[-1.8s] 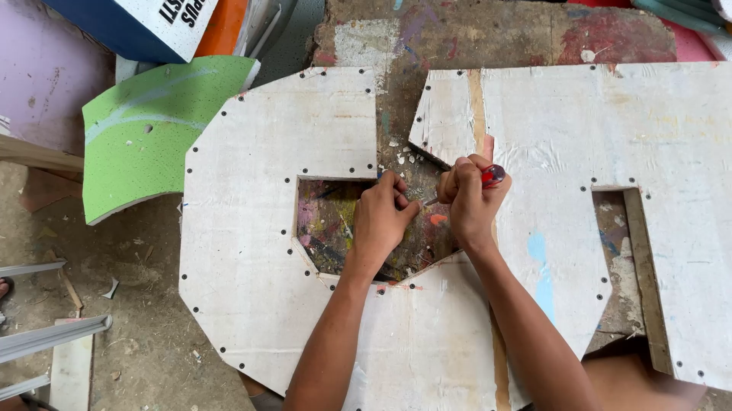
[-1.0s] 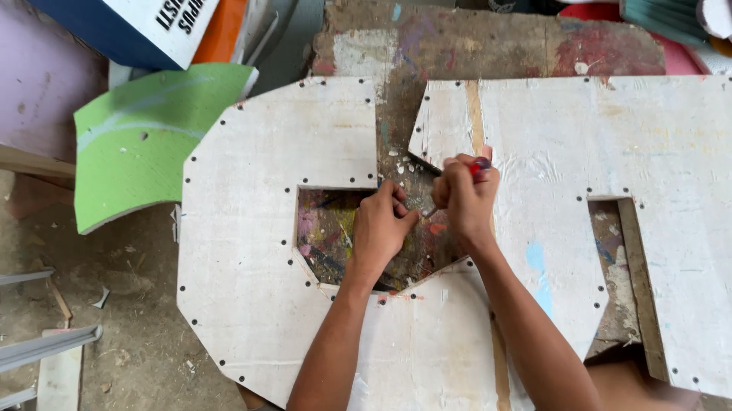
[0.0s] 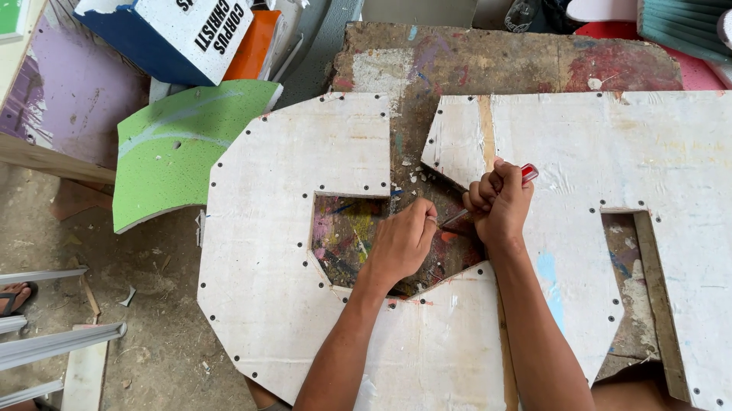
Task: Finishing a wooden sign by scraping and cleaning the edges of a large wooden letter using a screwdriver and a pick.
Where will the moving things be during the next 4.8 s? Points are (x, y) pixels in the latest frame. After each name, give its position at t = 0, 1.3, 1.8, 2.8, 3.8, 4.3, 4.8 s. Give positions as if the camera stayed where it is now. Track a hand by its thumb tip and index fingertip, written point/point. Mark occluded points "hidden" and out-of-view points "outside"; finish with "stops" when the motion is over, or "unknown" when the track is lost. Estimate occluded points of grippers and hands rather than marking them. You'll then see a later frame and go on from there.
red-handled screwdriver: (489, 199) (489, 197) (488, 195) (433, 189) (481, 195) (494, 194) (491, 196)
right hand: (497, 164)/(504, 190) (496, 164)/(502, 189) (484, 166)/(492, 193) (408, 186)/(426, 206) (465, 173)/(479, 198) (503, 162)/(497, 187) (496, 167)/(494, 190)

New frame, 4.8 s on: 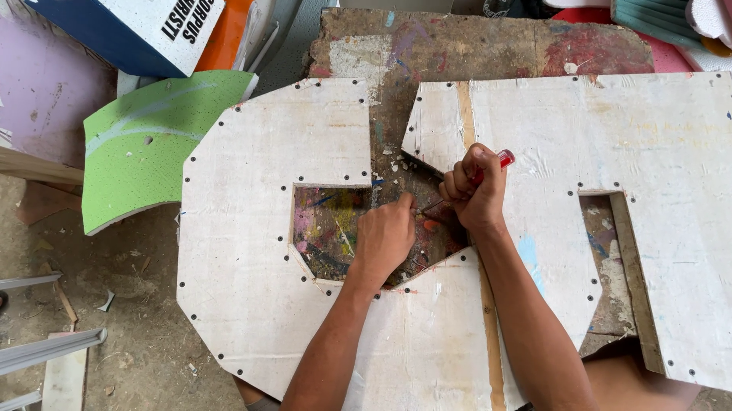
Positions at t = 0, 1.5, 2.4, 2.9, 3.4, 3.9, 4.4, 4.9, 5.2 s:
red-handled screwdriver: (471, 182) (440, 176) (454, 157) (457, 158) (459, 158) (456, 159) (440, 163) (424, 165) (441, 171)
right hand: (475, 152)/(474, 175) (418, 157)/(420, 183) (444, 131)/(451, 153) (450, 130)/(456, 153) (458, 129)/(461, 152) (442, 139)/(452, 154) (416, 153)/(428, 169) (397, 158)/(410, 177) (418, 157)/(424, 179)

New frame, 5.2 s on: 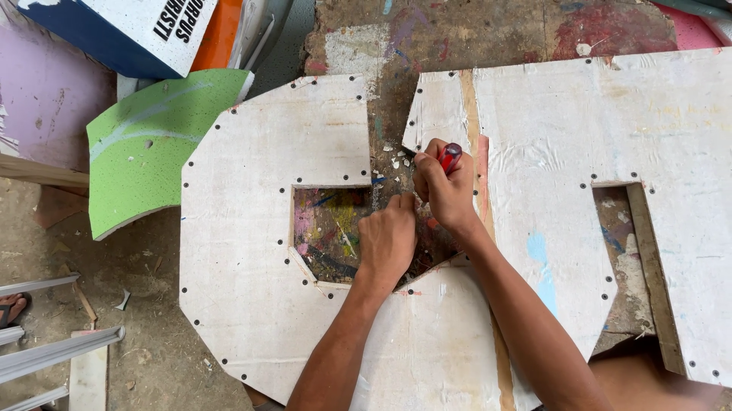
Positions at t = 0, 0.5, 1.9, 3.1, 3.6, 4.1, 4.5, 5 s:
red-handled screwdriver: (443, 169) (444, 168) (445, 165) (452, 177) (452, 159) (464, 167) (472, 181) (481, 183)
left hand: (403, 216)/(411, 204) (406, 218)/(408, 212) (416, 207)/(415, 205) (413, 205)/(414, 202) (410, 206)/(415, 200) (414, 209)/(417, 208) (435, 205)/(439, 202) (451, 210)/(454, 214)
right hand: (417, 155)/(424, 178) (423, 152)/(422, 174) (421, 150)/(423, 173) (427, 158)/(435, 180) (427, 146)/(442, 165) (447, 145)/(461, 165) (481, 139)/(480, 170) (502, 130)/(498, 162)

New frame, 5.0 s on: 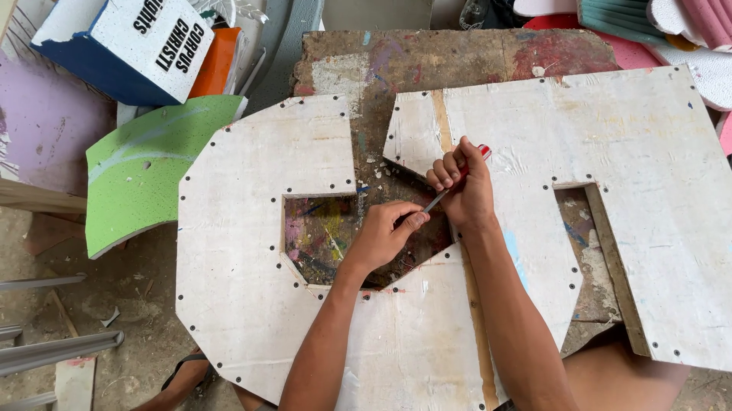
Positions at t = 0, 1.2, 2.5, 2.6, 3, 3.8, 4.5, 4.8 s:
red-handled screwdriver: (451, 185) (409, 196) (398, 188) (399, 189) (398, 189) (397, 180) (400, 175) (403, 173)
left hand: (424, 207)/(428, 212) (396, 200)/(393, 194) (384, 195)/(380, 187) (383, 195)/(380, 187) (376, 192)/(379, 185) (380, 192)/(382, 181) (318, 184)/(385, 173) (353, 189)/(378, 190)
right hand: (465, 137)/(464, 166) (453, 146)/(416, 175) (399, 190)/(398, 190) (399, 190)/(398, 191) (399, 184)/(397, 186) (431, 152)/(411, 163) (427, 152)/(423, 154) (427, 150)/(423, 154)

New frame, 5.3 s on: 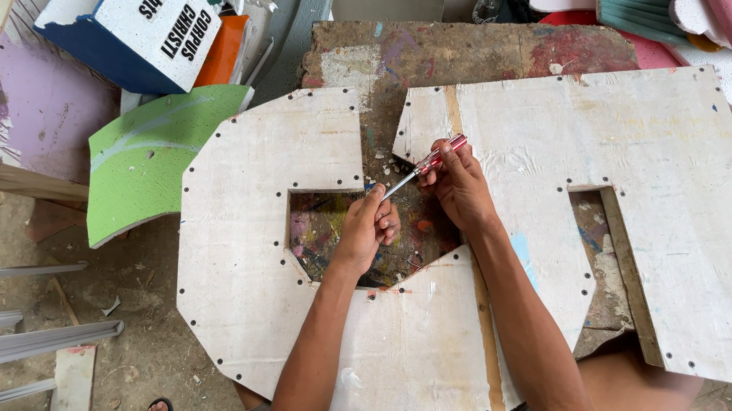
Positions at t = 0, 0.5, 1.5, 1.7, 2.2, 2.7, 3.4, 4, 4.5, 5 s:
red-handled screwdriver: (419, 170) (415, 176) (539, 155) (521, 147) (512, 149) (507, 145) (508, 148) (617, 236) (558, 274) (532, 364)
large white wooden letter sign: (486, 220) (486, 220) (486, 220) (486, 220) (486, 220) (486, 220) (486, 220) (500, 194) (504, 163) (507, 217)
left hand: (381, 186)/(376, 220) (387, 189)/(385, 221) (411, 199)/(414, 212) (419, 207)/(423, 216) (423, 208)/(424, 216) (424, 209)/(425, 217) (363, 239)/(357, 230) (403, 391)/(393, 372) (411, 332)/(398, 336) (405, 390)/(379, 396)
right hand: (445, 146)/(434, 150) (428, 155)/(415, 162) (574, 124)/(542, 135) (560, 126)/(527, 131) (548, 126)/(516, 128) (543, 126)/(513, 125) (553, 127)/(518, 130) (674, 206)/(625, 216) (606, 258)/(557, 249) (572, 356)/(532, 338)

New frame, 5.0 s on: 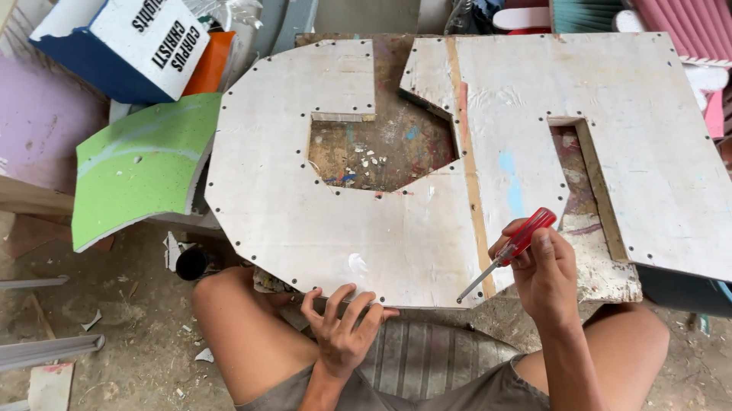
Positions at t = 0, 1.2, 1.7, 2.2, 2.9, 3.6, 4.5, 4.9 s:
red-handled screwdriver: (509, 251) (441, 255) (397, 249) (382, 243) (380, 238) (381, 240) (370, 235) (368, 237)
left hand: (401, 306)/(378, 310) (370, 272)/(373, 245) (361, 258)/(372, 257) (362, 257)/(369, 257) (366, 250)/(368, 257) (366, 252)/(372, 253) (370, 235)/(385, 222) (366, 241)/(372, 228)
right hand: (540, 232)/(507, 232) (451, 266)/(443, 241) (404, 253)/(396, 237) (377, 253)/(377, 244) (374, 245)/(374, 240) (371, 247)/(372, 237) (360, 238)/(370, 236) (359, 246)/(355, 242)

